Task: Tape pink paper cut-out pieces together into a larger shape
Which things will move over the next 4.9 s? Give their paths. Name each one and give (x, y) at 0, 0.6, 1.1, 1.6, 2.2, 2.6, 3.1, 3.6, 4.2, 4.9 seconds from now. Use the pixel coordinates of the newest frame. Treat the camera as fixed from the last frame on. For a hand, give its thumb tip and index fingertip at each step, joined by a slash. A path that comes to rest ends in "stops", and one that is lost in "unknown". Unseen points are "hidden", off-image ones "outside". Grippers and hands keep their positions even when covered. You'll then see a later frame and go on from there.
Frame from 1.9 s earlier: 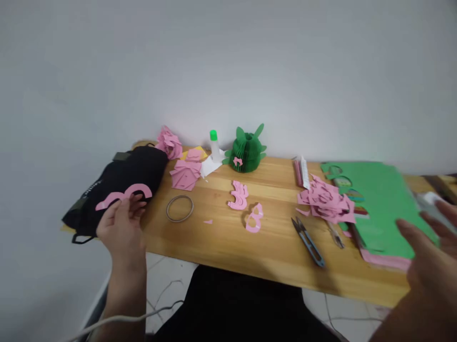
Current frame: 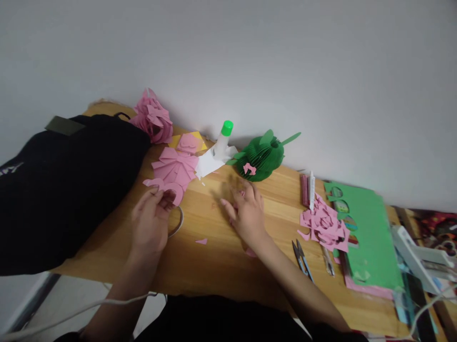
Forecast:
pink 3-shaped paper cut-out: (163, 186) (173, 190) (376, 267) (447, 280) (349, 203) (451, 332) hidden hidden (434, 258) (374, 179)
left hand: (165, 190)/(157, 193) (177, 191)/(172, 194) (368, 263)/(362, 271) (439, 248)/(430, 266) (336, 201)/(330, 213) outside/(425, 339) unknown
right hand: (221, 199)/(225, 189) (207, 173)/(206, 177) (388, 252)/(364, 245) (425, 247)/(423, 253) (340, 216)/(337, 221) outside unknown

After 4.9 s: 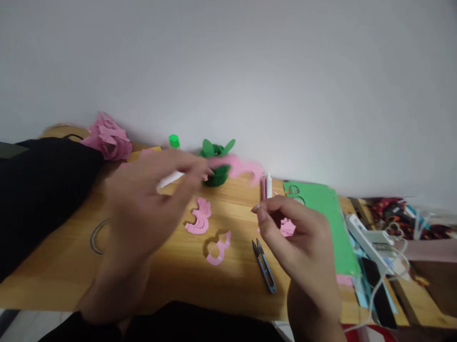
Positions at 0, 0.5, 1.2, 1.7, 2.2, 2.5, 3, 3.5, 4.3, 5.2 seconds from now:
pink 3-shaped paper cut-out: (237, 167) (216, 176) (173, 192) (269, 250) (291, 260) (290, 260) (245, 257) (244, 251) (255, 241) (250, 247)
layered pink paper cut-out assembly: (220, 248) (220, 248) (220, 248) (220, 248) (220, 248) (220, 248) (222, 247) (219, 238) (249, 249) (245, 241)
right hand: (255, 213)/(251, 221) (166, 185)/(167, 188) (202, 146)/(185, 181) (262, 223)/(265, 236) (284, 235)/(288, 248) (287, 239)/(287, 245) (245, 246)/(244, 250) (249, 245)/(249, 240) (267, 234)/(253, 250) (253, 238)/(248, 242)

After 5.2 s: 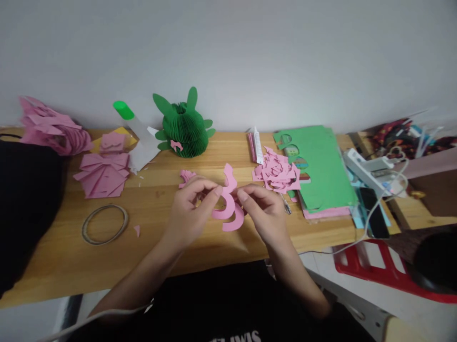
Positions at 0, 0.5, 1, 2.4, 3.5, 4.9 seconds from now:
pink 3-shaped paper cut-out: (234, 203) (249, 188) (255, 186) (251, 186) (254, 183) (259, 186)
layered pink paper cut-out assembly: (228, 199) (247, 181) (249, 180) (246, 181) (249, 178) (252, 178)
left hand: (219, 188)/(221, 198) (225, 197)/(227, 195) (244, 221)/(243, 210) (245, 220)/(249, 214) (242, 217)/(247, 212) (244, 214)/(249, 207)
right hand: (235, 194)/(232, 199) (249, 180)/(248, 183) (259, 172)/(255, 177) (257, 196)/(253, 200) (258, 196)/(256, 198) (259, 199)/(258, 201)

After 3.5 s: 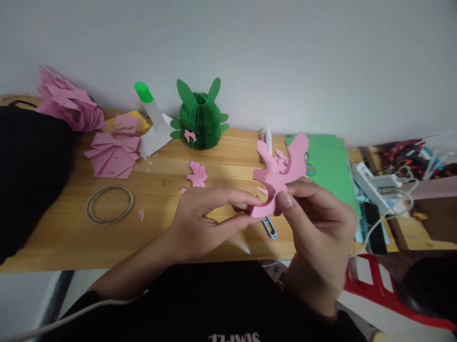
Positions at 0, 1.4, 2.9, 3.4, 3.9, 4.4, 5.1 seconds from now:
pink 3-shaped paper cut-out: (275, 181) (280, 185) (275, 185) (274, 187) (272, 186) (269, 195) (265, 197)
layered pink paper cut-out assembly: (267, 176) (271, 176) (266, 177) (264, 178) (262, 179) (262, 187) (262, 193)
left hand: (257, 214)/(266, 209) (259, 211)/(267, 205) (263, 226)/(262, 209) (260, 213)/(264, 230) (254, 212)/(259, 233) (255, 200)/(260, 185) (256, 200)/(264, 196)
right hand: (276, 195)/(276, 196) (277, 198)/(278, 200) (274, 198)/(277, 199) (272, 198)/(275, 199) (273, 199)/(275, 199) (271, 209)/(273, 211) (269, 206)/(272, 215)

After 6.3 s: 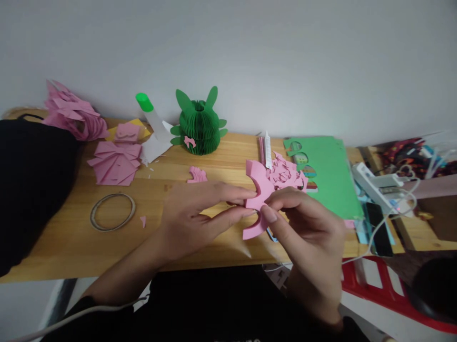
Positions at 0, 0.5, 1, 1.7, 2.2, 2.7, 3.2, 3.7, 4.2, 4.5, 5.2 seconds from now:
pink 3-shaped paper cut-out: (260, 201) (258, 202) (261, 206) (258, 201) (255, 203) (255, 210) (257, 210) (252, 208) (255, 214) (251, 199) (278, 156)
layered pink paper cut-out assembly: (257, 199) (256, 201) (259, 206) (257, 201) (254, 203) (254, 210) (255, 210) (250, 208) (254, 214) (251, 199) (278, 156)
left hand: (251, 205)/(260, 204) (249, 205)/(257, 203) (251, 211)/(260, 209) (250, 208)/(261, 201) (258, 199)/(256, 197) (254, 193)/(253, 206) (259, 193)/(252, 209) (248, 179)/(248, 194) (254, 183)/(249, 202) (252, 173)/(248, 190) (279, 128)/(274, 128)
right hand: (262, 209)/(266, 217) (263, 205)/(267, 202) (250, 207)/(256, 209) (248, 205)/(256, 210) (245, 212)/(253, 218) (245, 218)/(255, 222) (247, 217)/(256, 222) (242, 212)/(247, 223) (251, 198)/(248, 217) (250, 197)/(250, 217) (264, 191)/(259, 187)

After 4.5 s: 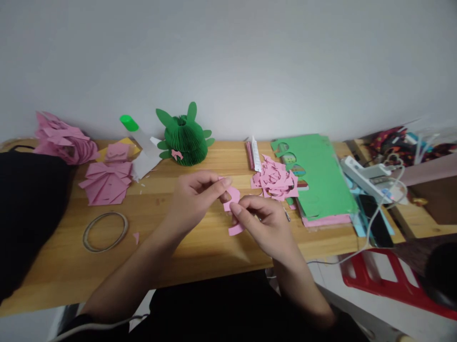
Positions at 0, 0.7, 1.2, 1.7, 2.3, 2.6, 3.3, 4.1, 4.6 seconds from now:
pink 3-shaped paper cut-out: (233, 205) (244, 163) (231, 126) (221, 134) (223, 137) (231, 150) (230, 150) (240, 160) (245, 164)
layered pink paper cut-out assembly: (232, 205) (244, 163) (229, 126) (218, 134) (218, 141) (226, 155) (227, 148) (238, 158) (241, 164)
left hand: (232, 180)/(229, 197) (235, 139)/(242, 136) (232, 143)/(234, 126) (221, 144)/(230, 128) (216, 137)/(221, 132) (224, 147)/(233, 151) (231, 153)/(247, 150) (230, 157)/(242, 173) (238, 160)/(257, 168)
right hand: (230, 203)/(234, 223) (233, 197)/(230, 194) (219, 178)/(215, 155) (225, 167)/(214, 162) (236, 145)/(223, 158) (241, 150)/(239, 143) (246, 169)/(245, 147) (233, 178)/(239, 155) (248, 178)/(241, 153)

